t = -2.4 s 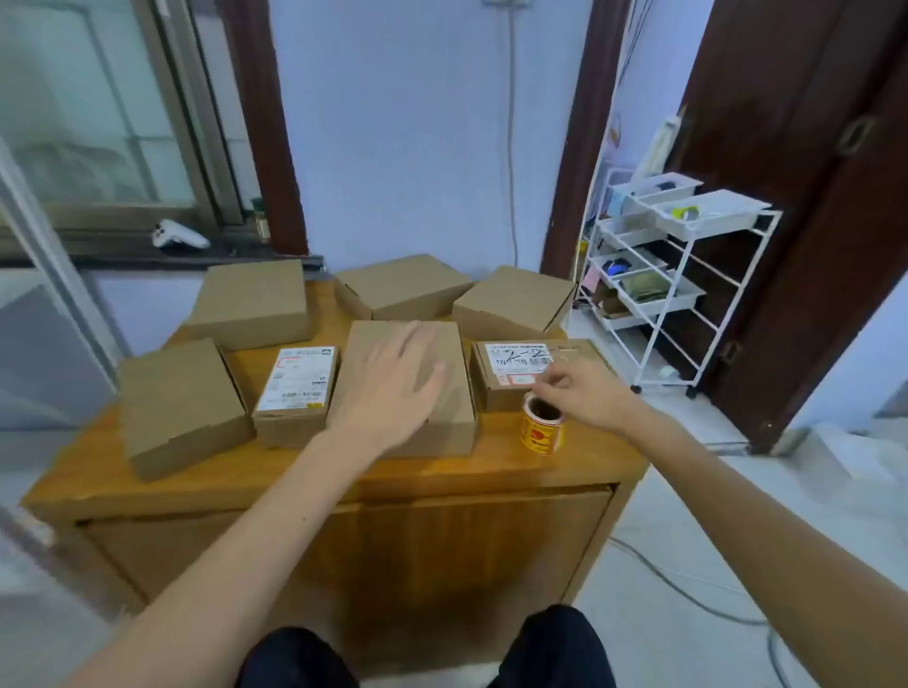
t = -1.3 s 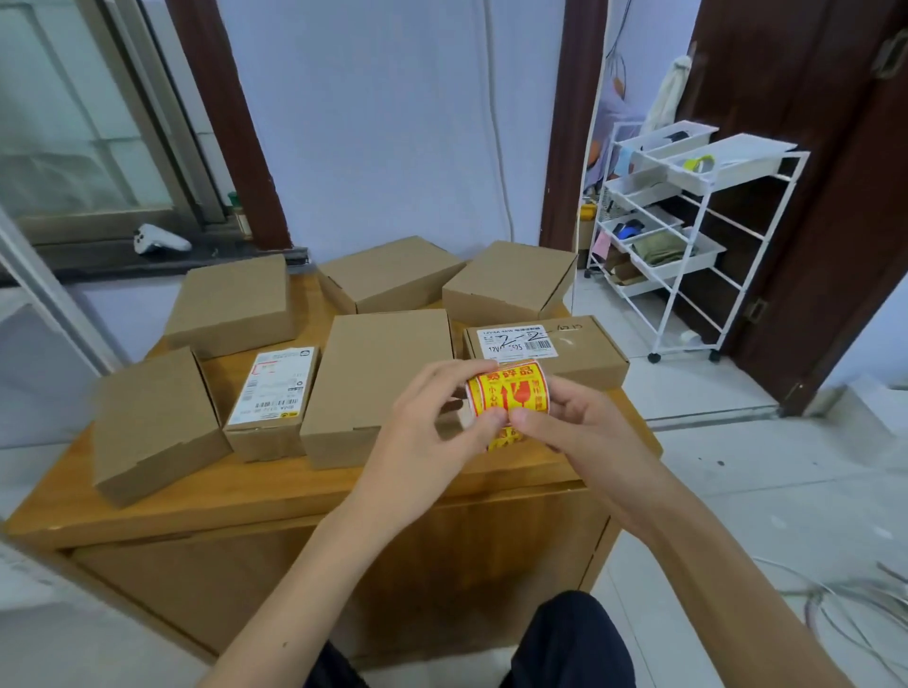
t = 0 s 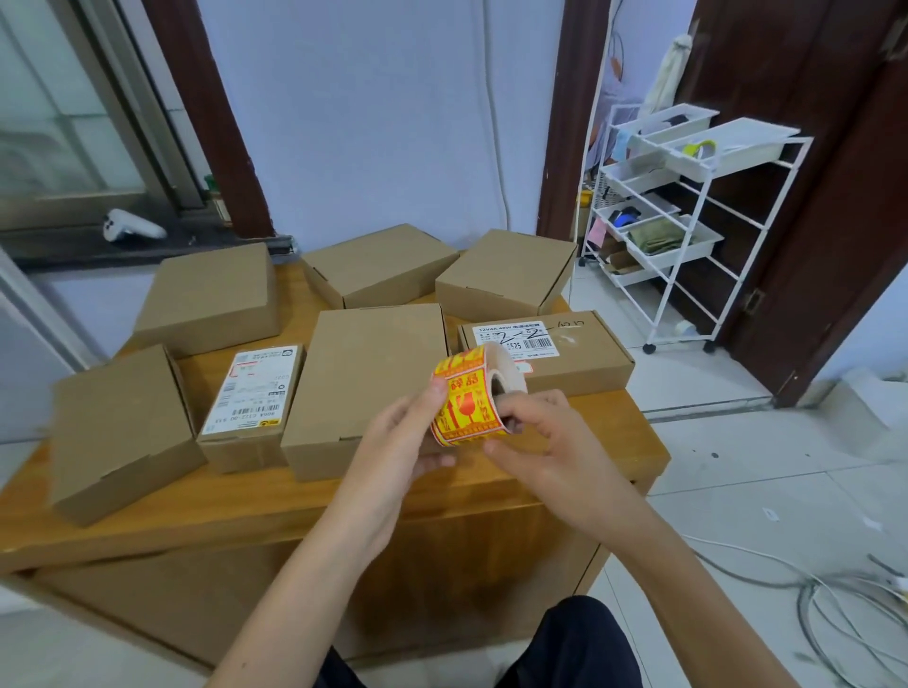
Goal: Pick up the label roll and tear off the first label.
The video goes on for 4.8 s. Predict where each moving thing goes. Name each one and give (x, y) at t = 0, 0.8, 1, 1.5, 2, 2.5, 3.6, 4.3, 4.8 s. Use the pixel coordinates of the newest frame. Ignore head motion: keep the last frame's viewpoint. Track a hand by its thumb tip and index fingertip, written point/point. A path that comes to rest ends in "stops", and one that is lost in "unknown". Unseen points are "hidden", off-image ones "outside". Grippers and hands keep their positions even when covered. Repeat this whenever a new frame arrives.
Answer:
roll of yellow and red fragile labels: (474, 396) (480, 411) (476, 412) (474, 409) (475, 411) (501, 395) (491, 387) (471, 390) (502, 400)
left hand: (444, 381)/(470, 393) (467, 413)/(457, 357) (477, 432)/(474, 375) (452, 397)/(436, 359) (480, 437)/(451, 365) (491, 431)/(471, 386) (496, 401)/(493, 388) (443, 342)/(461, 365) (502, 422)/(502, 368)
right hand: (480, 445)/(465, 426) (480, 433)/(463, 397) (474, 438)/(457, 402) (475, 432)/(455, 404) (477, 405)/(460, 398) (521, 357)/(494, 366) (506, 344)/(481, 371) (469, 424)/(454, 407) (505, 358)/(485, 382)

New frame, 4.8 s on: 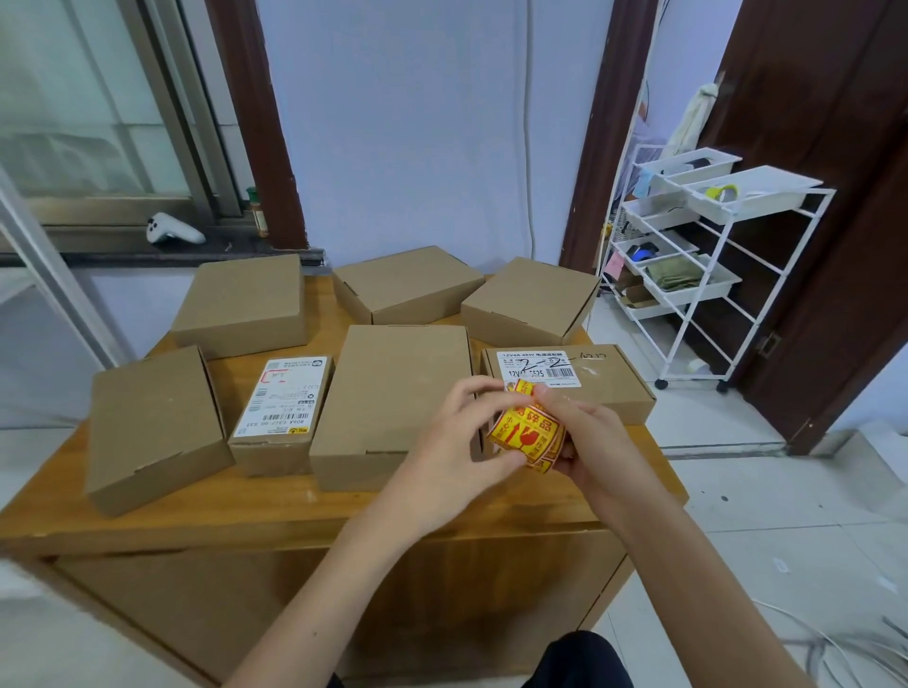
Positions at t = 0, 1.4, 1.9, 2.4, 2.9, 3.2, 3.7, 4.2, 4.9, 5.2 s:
left hand: (529, 449)/(533, 396) (514, 444)/(521, 411) (526, 453)/(529, 416) (507, 427)/(516, 412) (517, 440)/(515, 419) (515, 430)/(513, 411) (523, 437)/(517, 416) (525, 436)/(520, 413) (529, 430)/(527, 419) (524, 436)/(519, 422)
right hand: (534, 386)/(512, 408) (533, 423)/(516, 418) (539, 423)/(521, 422) (549, 418)/(523, 421) (549, 406)/(524, 419) (546, 414)/(522, 409) (541, 416)/(523, 403) (540, 418)/(523, 405) (532, 432)/(521, 438) (526, 435)/(513, 439)

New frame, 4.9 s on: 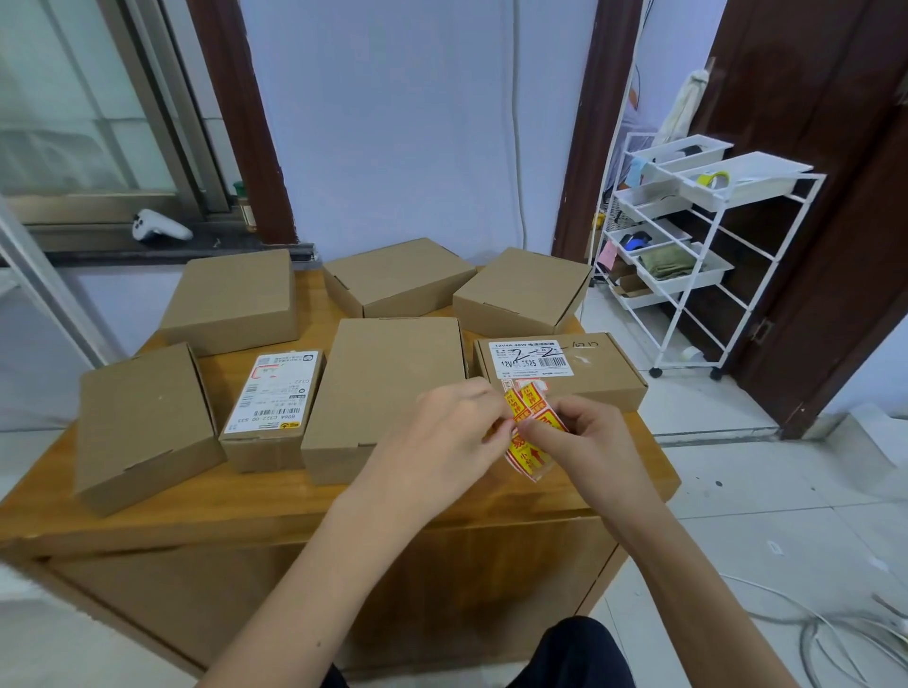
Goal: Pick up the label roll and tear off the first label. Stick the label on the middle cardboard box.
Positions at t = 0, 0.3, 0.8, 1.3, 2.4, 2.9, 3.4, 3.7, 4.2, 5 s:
roll of yellow and red fragile labels: (532, 421) (524, 426) (521, 425) (514, 419) (517, 416) (516, 422) (517, 411) (527, 414) (504, 413) (468, 405)
yellow and red fragile label: hidden hidden hidden hidden (506, 435) (506, 438) (502, 436) (473, 419) (393, 406) (395, 401)
left hand: (520, 418)/(518, 407) (515, 424)/(510, 411) (508, 428)/(499, 423) (492, 402)/(488, 377) (506, 439)/(509, 405) (500, 426)/(504, 403) (499, 422)/(501, 419) (455, 420)/(455, 416) (385, 401)/(382, 399) (429, 393)/(425, 364)
right hand: (523, 420)/(512, 426) (517, 423)/(504, 428) (511, 421)/(501, 428) (517, 421)/(498, 410) (521, 398)/(499, 414) (521, 397)/(502, 421) (513, 392)/(507, 428) (539, 388)/(520, 395) (517, 387)/(498, 406) (479, 409)/(456, 393)

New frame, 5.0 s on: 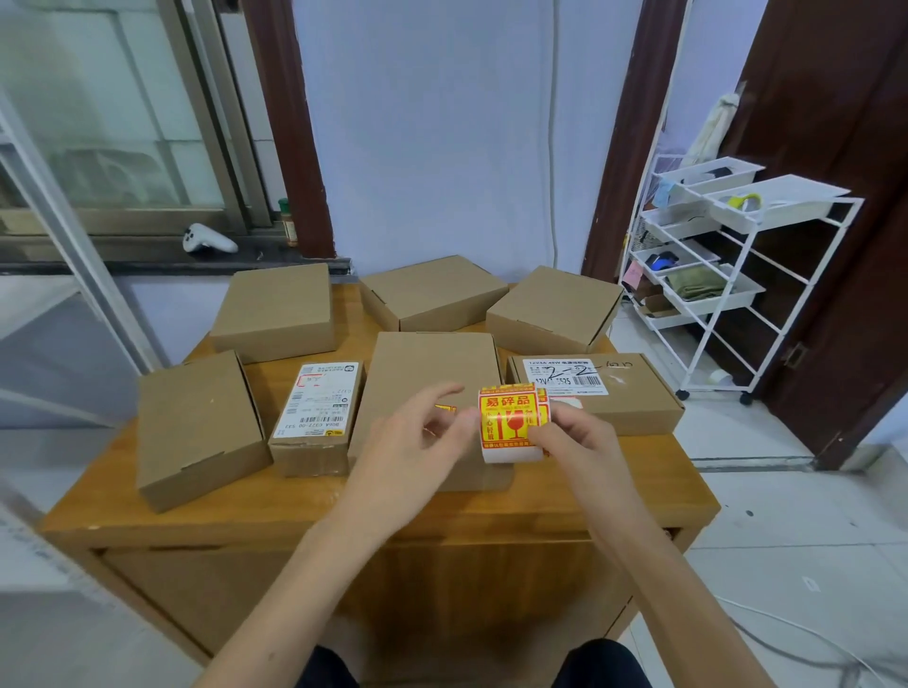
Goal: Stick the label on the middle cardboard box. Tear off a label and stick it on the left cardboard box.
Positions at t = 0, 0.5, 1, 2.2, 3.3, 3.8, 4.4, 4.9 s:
roll of yellow and red fragile labels: (514, 421) (506, 436) (501, 439) (496, 446) (497, 445) (467, 428) (441, 423) (441, 420)
yellow and red fragile label: (508, 421) (500, 447) (493, 450) (484, 432) (437, 414) (358, 367) (317, 407) (315, 411)
left hand: (476, 407)/(471, 379) (496, 441)/(500, 408) (498, 447)/(493, 410) (500, 449)/(504, 409) (462, 408)/(472, 408) (334, 376)/(341, 365) (321, 419)/(322, 404) (396, 399)/(398, 391)
right hand: (524, 425)/(502, 409) (521, 407)/(495, 429) (513, 414)/(492, 435) (496, 443)/(476, 428) (494, 438)/(479, 436) (478, 419)/(460, 418) (450, 414)/(435, 409) (452, 441)/(429, 412)

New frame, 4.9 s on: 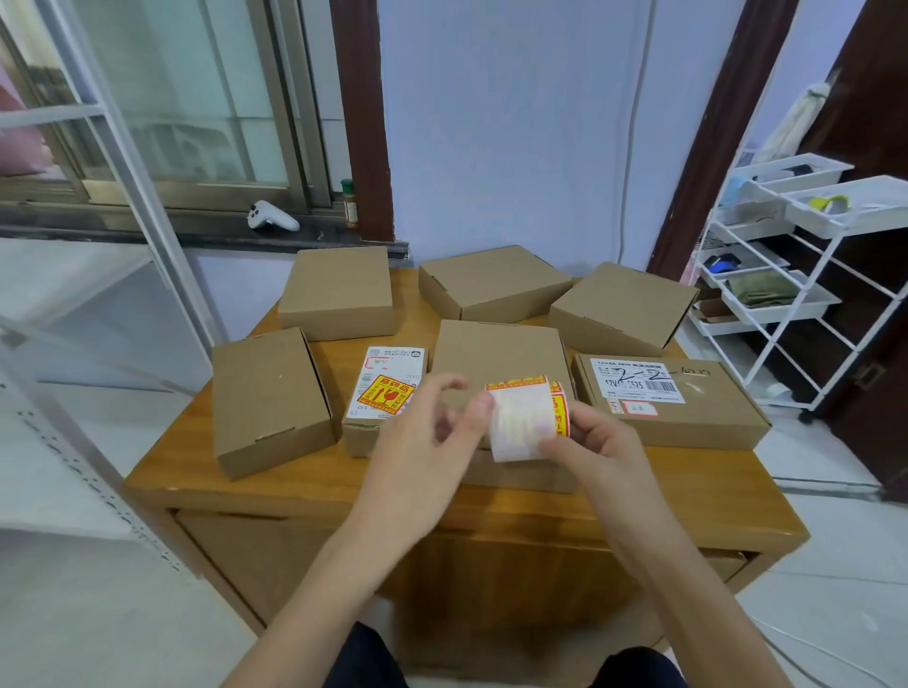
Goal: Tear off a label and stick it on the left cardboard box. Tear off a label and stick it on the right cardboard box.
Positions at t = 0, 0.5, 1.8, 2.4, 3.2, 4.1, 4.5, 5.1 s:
roll of yellow and red fragile labels: (528, 417) (538, 435) (543, 453) (515, 446) (458, 444) (481, 437) (521, 426) (584, 439)
yellow and red fragile label: hidden (540, 413) (541, 418) (475, 382) (274, 368) (271, 403) stops
left hand: (487, 391)/(482, 383) (528, 445)/(523, 386) (518, 425)/(527, 417) (440, 381)/(452, 386) (254, 378)/(263, 370) (330, 396)/(332, 372) (499, 409)/(472, 395) (572, 451)/(575, 420)
right hand: (535, 439)/(516, 408) (541, 438)/(520, 422) (539, 439)/(522, 442) (521, 433)/(504, 446) (462, 435)/(445, 438) (488, 434)/(468, 421) (524, 452)/(507, 410) (591, 431)/(571, 420)

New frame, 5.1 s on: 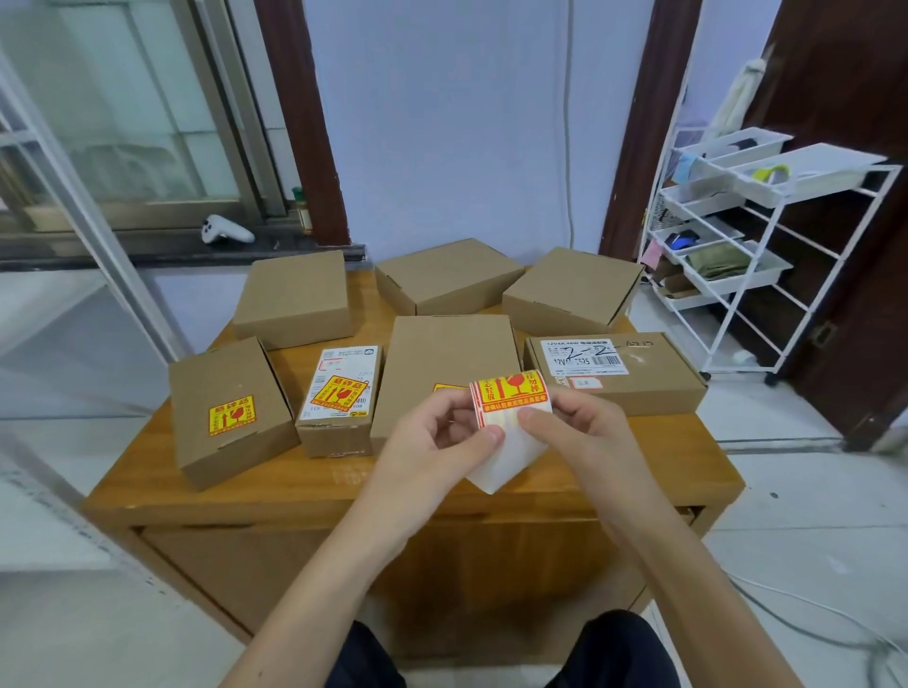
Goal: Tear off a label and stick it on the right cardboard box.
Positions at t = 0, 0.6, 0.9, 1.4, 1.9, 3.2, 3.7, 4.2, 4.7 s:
roll of yellow and red fragile labels: (511, 413) (552, 420) (544, 422) (549, 429) (599, 436) (651, 422) (606, 409) (581, 412) (578, 421)
yellow and red fragile label: (511, 389) (553, 397) (543, 400) (553, 395) (601, 396) (585, 358) stops
left hand: (501, 425)/(503, 396) (541, 425)/(550, 387) (535, 426)/(540, 395) (530, 409)/(535, 404) (575, 398)/(581, 399) (599, 382)/(581, 389) (607, 386)/(602, 407) (575, 398)/(559, 395) (571, 418)/(571, 394)
right hand: (516, 405)/(497, 397) (556, 404)/(538, 396) (544, 417)/(528, 404) (546, 417)/(532, 404) (603, 418)/(583, 405) (655, 414)/(644, 396) (609, 420)/(603, 386) (591, 401)/(576, 387) (585, 404)/(570, 398)

